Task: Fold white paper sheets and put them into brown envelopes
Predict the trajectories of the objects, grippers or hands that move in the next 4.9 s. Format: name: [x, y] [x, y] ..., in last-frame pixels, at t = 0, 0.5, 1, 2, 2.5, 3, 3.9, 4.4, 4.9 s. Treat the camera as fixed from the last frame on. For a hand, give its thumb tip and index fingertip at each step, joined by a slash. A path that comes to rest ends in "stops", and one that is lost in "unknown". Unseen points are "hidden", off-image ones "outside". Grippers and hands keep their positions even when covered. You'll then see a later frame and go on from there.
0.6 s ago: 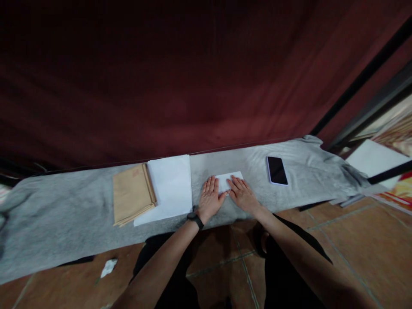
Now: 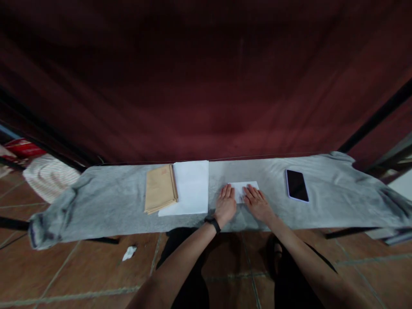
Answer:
left hand: [234, 200]/[235, 189] [245, 204]/[242, 191] [243, 193]/[238, 179] [239, 205]/[246, 196] [233, 183]/[230, 178] [234, 190]/[232, 173] [239, 198]/[236, 186] [234, 199]/[227, 186] [242, 203]/[236, 189]
right hand: [246, 199]/[244, 189] [255, 193]/[256, 185] [254, 190]/[255, 191] [262, 191]/[256, 186] [261, 184]/[259, 186] [256, 195]/[256, 187] [242, 200]/[242, 189] [249, 200]/[250, 187] [249, 199]/[250, 187]

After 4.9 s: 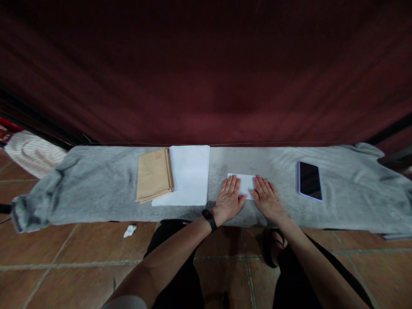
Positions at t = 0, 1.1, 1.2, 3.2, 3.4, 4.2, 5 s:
left hand: [245, 197]/[239, 181] [245, 195]/[245, 181] [245, 195]/[243, 180] [244, 193]/[239, 179] [244, 193]/[239, 179] [244, 192]/[239, 177] [234, 189]/[232, 175]

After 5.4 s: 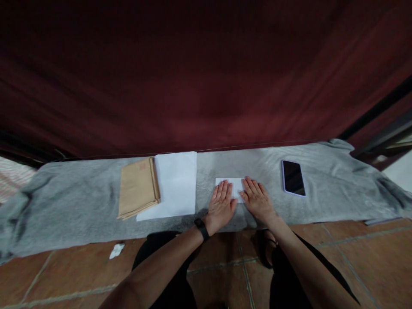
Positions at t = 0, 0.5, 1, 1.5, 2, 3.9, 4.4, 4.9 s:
brown envelope: [136, 186] [136, 186] [136, 186] [136, 186] [136, 186] [141, 186] [128, 186] [113, 185]
left hand: [236, 201]/[232, 185] [233, 200]/[229, 185] [233, 201]/[231, 187] [231, 201]/[228, 187] [231, 197]/[226, 185] [138, 199]/[130, 201] unknown
right hand: [243, 194]/[244, 181] [236, 198]/[234, 185] [238, 198]/[236, 185] [231, 200]/[230, 186] [237, 198]/[238, 184] [232, 201]/[233, 186] stops

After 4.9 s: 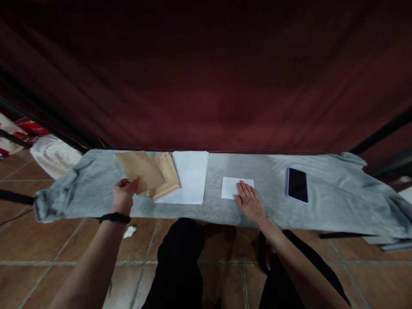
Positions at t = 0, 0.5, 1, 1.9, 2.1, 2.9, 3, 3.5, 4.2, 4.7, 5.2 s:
brown envelope: [140, 171] [196, 163] [202, 169] [196, 165] stops
left hand: [140, 178]/[133, 183] [205, 169]/[196, 172] [220, 181]/[218, 183] [213, 177]/[214, 174] [214, 177]/[215, 175] [240, 192]/[235, 178] [237, 191]/[233, 178] [233, 191]/[232, 179] [243, 205]/[243, 191] [243, 209]/[243, 193] [241, 207]/[241, 192]
right hand: [236, 197]/[239, 185] [237, 197]/[239, 184] [237, 196]/[239, 184] [236, 196]/[238, 184] [237, 196]/[238, 184] [242, 194]/[242, 183] [246, 193]/[247, 182] [236, 196]/[237, 185] [246, 198]/[247, 185] [253, 197]/[254, 184] [242, 203]/[242, 188]

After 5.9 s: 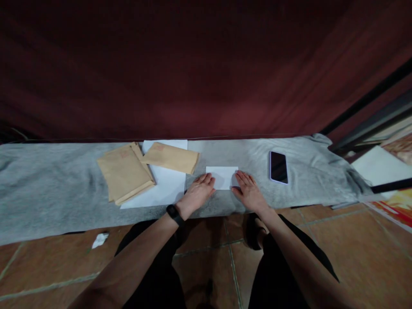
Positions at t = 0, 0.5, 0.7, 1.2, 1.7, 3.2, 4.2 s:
brown envelope: [171, 158] [171, 158] [171, 158] [171, 158] [170, 158] [206, 163] [212, 158]
left hand: [213, 190]/[216, 182] [210, 166]/[206, 172] [213, 170]/[211, 165] [215, 178]/[219, 168] [188, 170]/[185, 155] [207, 175]/[211, 152] [209, 177]/[215, 155]
right hand: [234, 189]/[234, 176] [241, 173]/[238, 176] [240, 170]/[239, 173] [221, 184]/[220, 172] [225, 169]/[221, 167] [241, 166]/[238, 158] [232, 167]/[229, 169]

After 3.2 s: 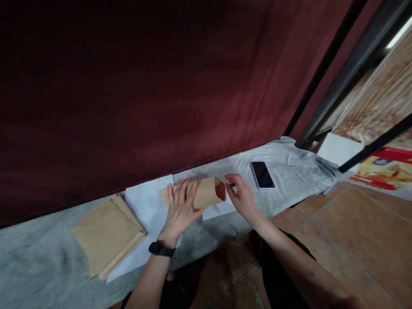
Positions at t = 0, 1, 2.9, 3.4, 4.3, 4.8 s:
folded white paper: [219, 209] [219, 209] [219, 209] [217, 204] [227, 186] [241, 169]
brown envelope: [195, 194] [199, 187] [203, 211] [191, 196] [185, 199] [193, 200]
left hand: [199, 206]/[196, 182] [202, 207]/[201, 184] [198, 220]/[204, 198] [194, 213]/[175, 185] [189, 212]/[178, 185] [194, 214]/[187, 186]
right hand: [227, 187]/[222, 180] [220, 190]/[218, 193] unknown

